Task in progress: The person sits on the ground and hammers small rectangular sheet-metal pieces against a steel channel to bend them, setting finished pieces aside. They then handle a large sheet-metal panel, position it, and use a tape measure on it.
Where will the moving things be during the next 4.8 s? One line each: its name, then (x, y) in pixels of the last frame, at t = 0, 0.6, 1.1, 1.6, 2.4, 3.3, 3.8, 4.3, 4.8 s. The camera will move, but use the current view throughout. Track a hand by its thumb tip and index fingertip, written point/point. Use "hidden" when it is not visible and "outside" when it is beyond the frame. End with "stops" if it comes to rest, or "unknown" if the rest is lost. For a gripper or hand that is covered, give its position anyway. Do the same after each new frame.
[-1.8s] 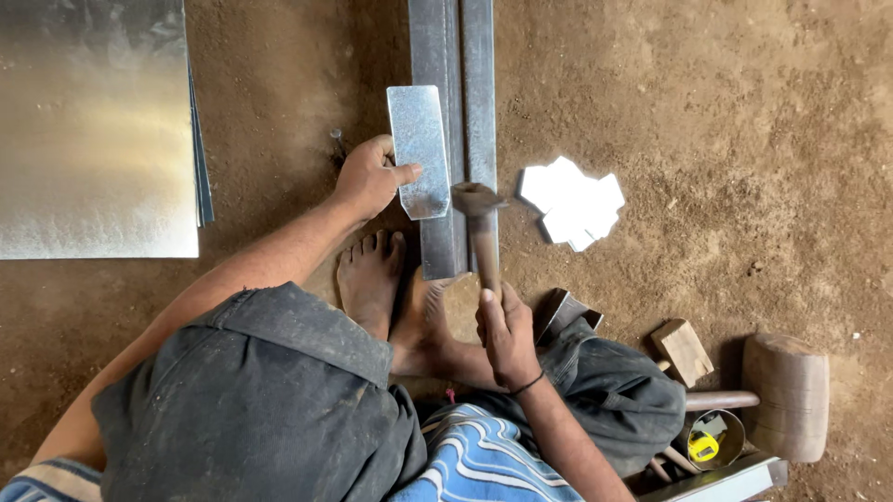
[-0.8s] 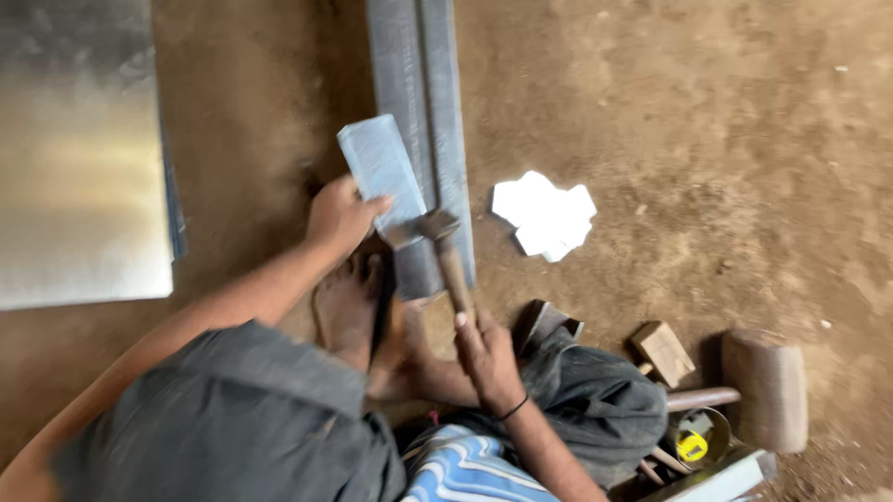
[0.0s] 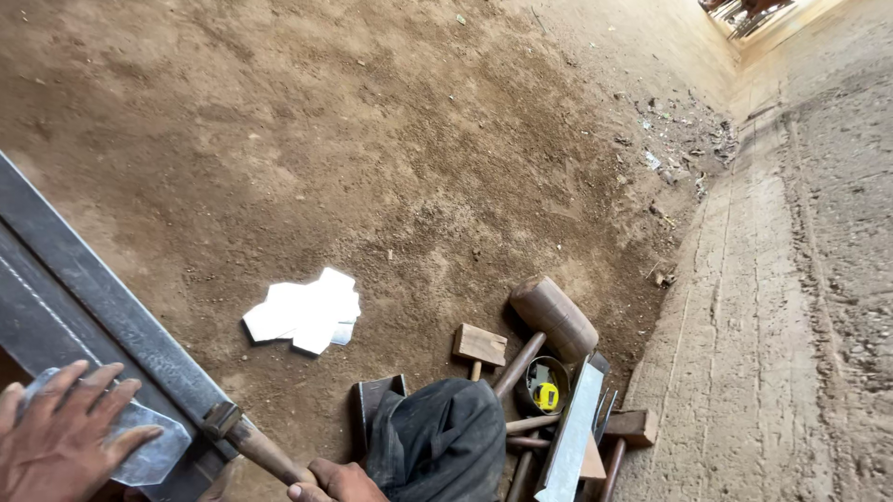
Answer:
steel hammer with wooden handle: (262, 453) (280, 422) (259, 417) (252, 413) (270, 441) (289, 468) stops
small sheet-metal plate: (112, 425) (136, 479) (160, 466) (155, 466) (176, 461) (324, 379) (336, 322) hidden hidden
stack of small sheet-metal plates: (307, 311) (307, 311) (307, 311) (307, 311) (307, 311) (307, 311) (316, 315) (322, 335) (187, 370)
left hand: (143, 436)/(122, 383) (137, 465)/(117, 488) (161, 461)/outside (156, 459)/(120, 499) outside/(155, 499) (180, 443)/(166, 383) (329, 331)/(322, 276) (318, 327)/(314, 310) (241, 376)/(229, 361)
right hand: (291, 483)/(303, 485) (298, 468)/(305, 490) (273, 455)/(285, 475) (266, 453)/(278, 473) (240, 465)/(252, 404) (334, 356)/(322, 357) (325, 340)/(325, 341) (326, 349)/(325, 346) (257, 375)/(269, 354)

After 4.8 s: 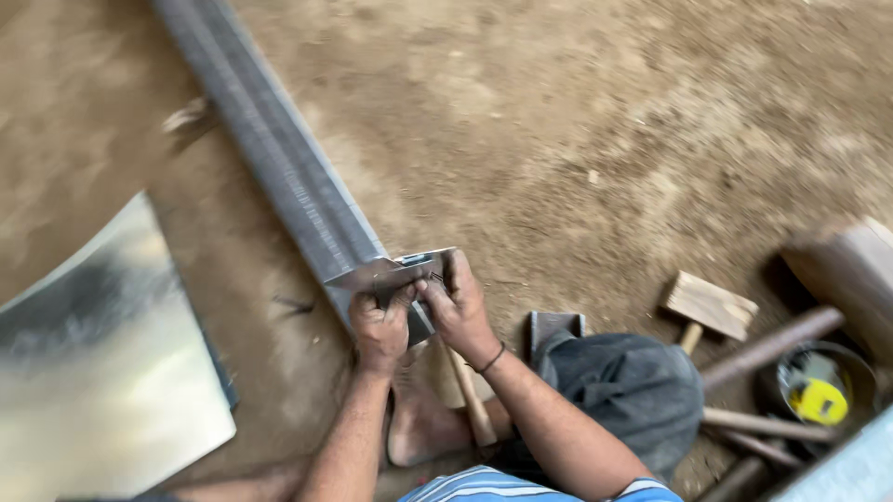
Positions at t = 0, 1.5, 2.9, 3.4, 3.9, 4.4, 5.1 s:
stack of small sheet-metal plates: (395, 271) (402, 285) (464, 305) (628, 244) (630, 262) (689, 248) (683, 262)
left hand: (412, 287)/(402, 274) (392, 341)/(378, 303) (434, 383)/(434, 328) (425, 323)/(410, 293) (417, 331)/(410, 315) (420, 332)/(411, 311) (429, 333)/(419, 321)
right hand: (424, 288)/(434, 272) (375, 296)/(397, 253) (438, 320)/(462, 256) (595, 273)/(620, 214) (604, 283)/(615, 241) (650, 253)/(662, 221) (678, 365)/(684, 368)

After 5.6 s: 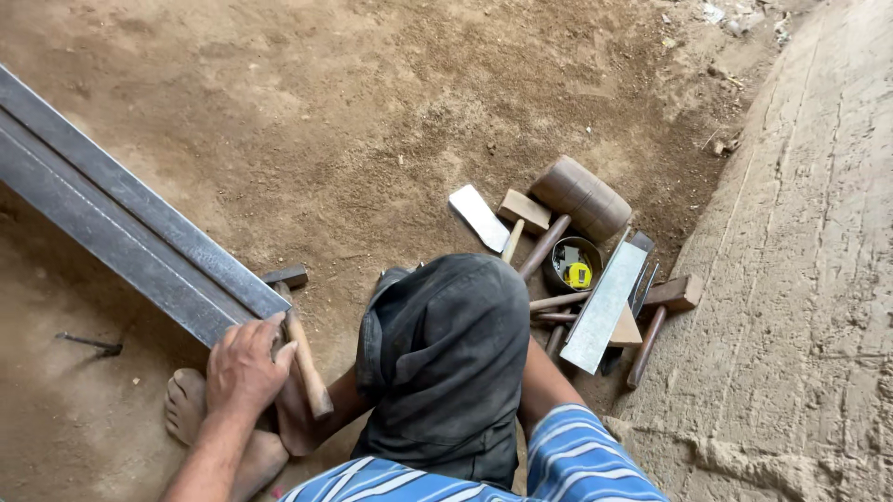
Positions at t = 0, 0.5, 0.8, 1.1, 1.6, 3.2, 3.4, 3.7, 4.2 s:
steel hammer with wooden handle: (303, 349) (303, 349) (299, 341) (303, 345) (344, 259) (327, 278) stops
yellow tape measure: (578, 275) (578, 275) (578, 275) (578, 275) (577, 274) hidden hidden (234, 277) (181, 222)
left hand: (293, 347)/(280, 314) (303, 355)/(291, 341) (329, 367)/(298, 332) (328, 358)/(302, 317) (366, 275)/(344, 252) outside outside outside (122, 282)/(154, 284)
right hand: (461, 275)/(463, 274) (427, 303)/(429, 295) (441, 307)/(443, 298) (462, 318)/(464, 307) (553, 273)/(566, 255) (443, 201)/(455, 197) unknown

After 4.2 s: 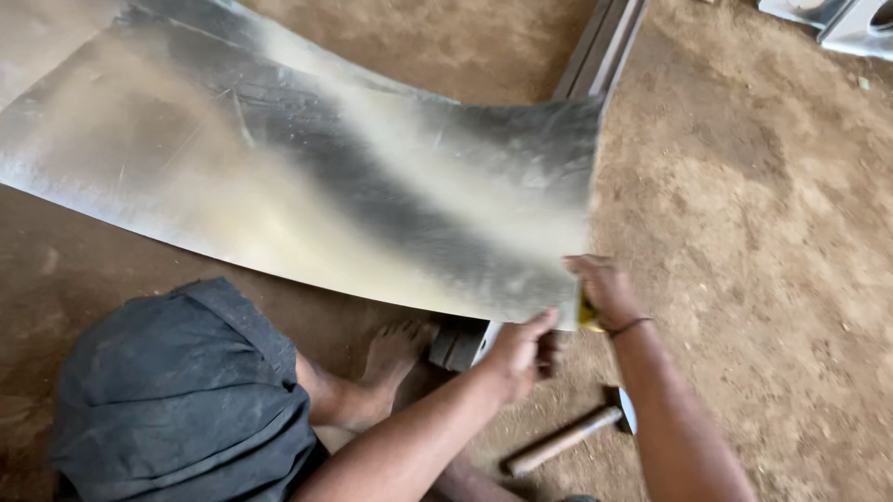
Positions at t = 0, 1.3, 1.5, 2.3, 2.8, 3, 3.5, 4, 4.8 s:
yellow tape measure: (586, 312) (585, 496) outside outside outside outside outside (599, 477) (599, 477)
large sheet-metal panel: (307, 174) (433, 206) (449, 221) (451, 204) (450, 208) (488, 223) (570, 265) (555, 243) (526, 233)
left hand: (553, 313)/(558, 333) (470, 178)/(451, 141) (513, 202)/(499, 157) (446, 195)/(436, 143) (516, 249)/(538, 191) (573, 304)/(603, 245) (600, 420)/(665, 460) (607, 446)/(675, 438) (531, 367)/(585, 364)
right hand: (573, 262)/(564, 263) (621, 250)/(617, 277) (658, 284)/(656, 309) (591, 204)/(573, 233) (683, 291)/(675, 321) (783, 350)/(773, 368) (582, 498)/(618, 496) outside/(742, 501) (722, 408)/(698, 406)

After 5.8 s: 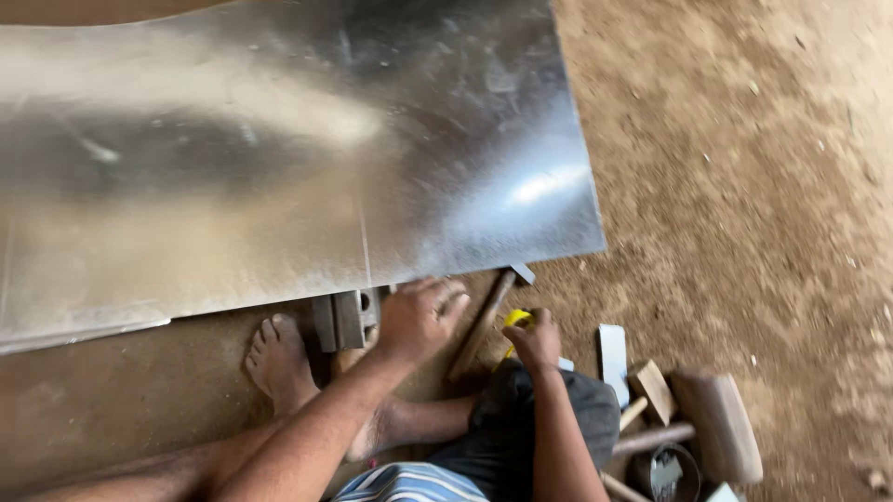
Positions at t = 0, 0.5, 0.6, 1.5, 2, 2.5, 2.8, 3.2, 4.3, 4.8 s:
yellow tape measure: (518, 321) (469, 308) (458, 306) (293, 278) (300, 281) (471, 349) (450, 359) (454, 352) (428, 349) (428, 349)
folded sheet-metal strip: (721, 494) (721, 494) (721, 494) (721, 494) (721, 494) (721, 494) (721, 494) outside (676, 480) (676, 480)
left hand: (468, 304)/(466, 292) (494, 324)/(489, 279) (489, 328)/(474, 276) (312, 274)/(310, 274) (321, 278)/(315, 273) (485, 352)/(481, 338) (464, 362)/(457, 334) (462, 357)/(459, 332) (506, 378)/(506, 354) outside
right hand: (496, 325)/(524, 306) (494, 304)/(490, 288) (485, 301)/(484, 293) (576, 233)/(577, 232) (581, 235)/(578, 232) (515, 350)/(519, 337) (636, 459)/(641, 459) outside outside outside

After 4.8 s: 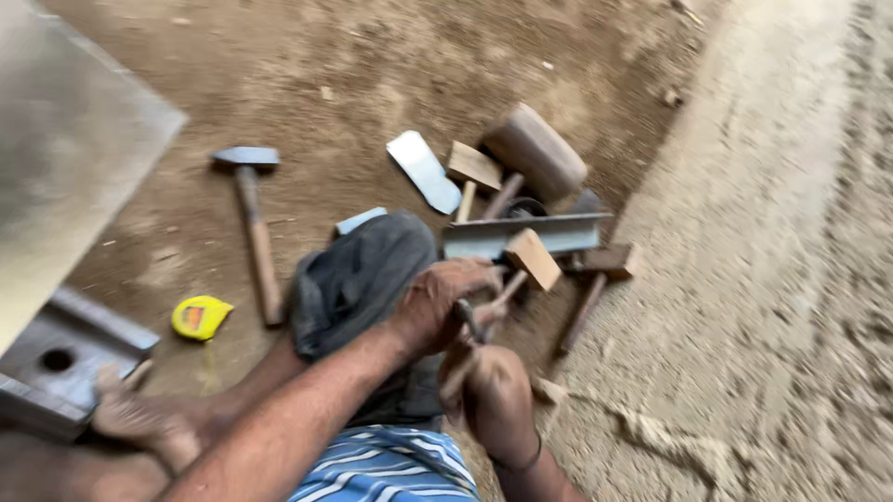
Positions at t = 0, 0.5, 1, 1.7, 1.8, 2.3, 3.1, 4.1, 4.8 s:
large sheet-metal panel: (67, 146) (67, 146) outside outside outside outside outside outside outside
long metal shears: (472, 323) (124, 316) (155, 318) (188, 276) (171, 273) (153, 259) (134, 253) (126, 292) (158, 324)
wooden mallet with tan block head: (532, 259) (506, 264) (506, 264) (506, 264) (506, 264) (506, 264) (506, 264) hidden hidden
left hand: (502, 310)/(496, 291) (103, 276)/(147, 299) outside outside/(25, 267) outside/(27, 266) (7, 266)/(37, 262) (3, 264)/(28, 260) outside outside
right hand: (481, 360)/(458, 393) (245, 371)/(242, 343) (247, 401)/(225, 372) (266, 354)/(251, 312) (251, 341)/(243, 311) (236, 334)/(231, 315) (212, 325)/(215, 313) (222, 374)/(196, 317) (247, 395)/(236, 352)

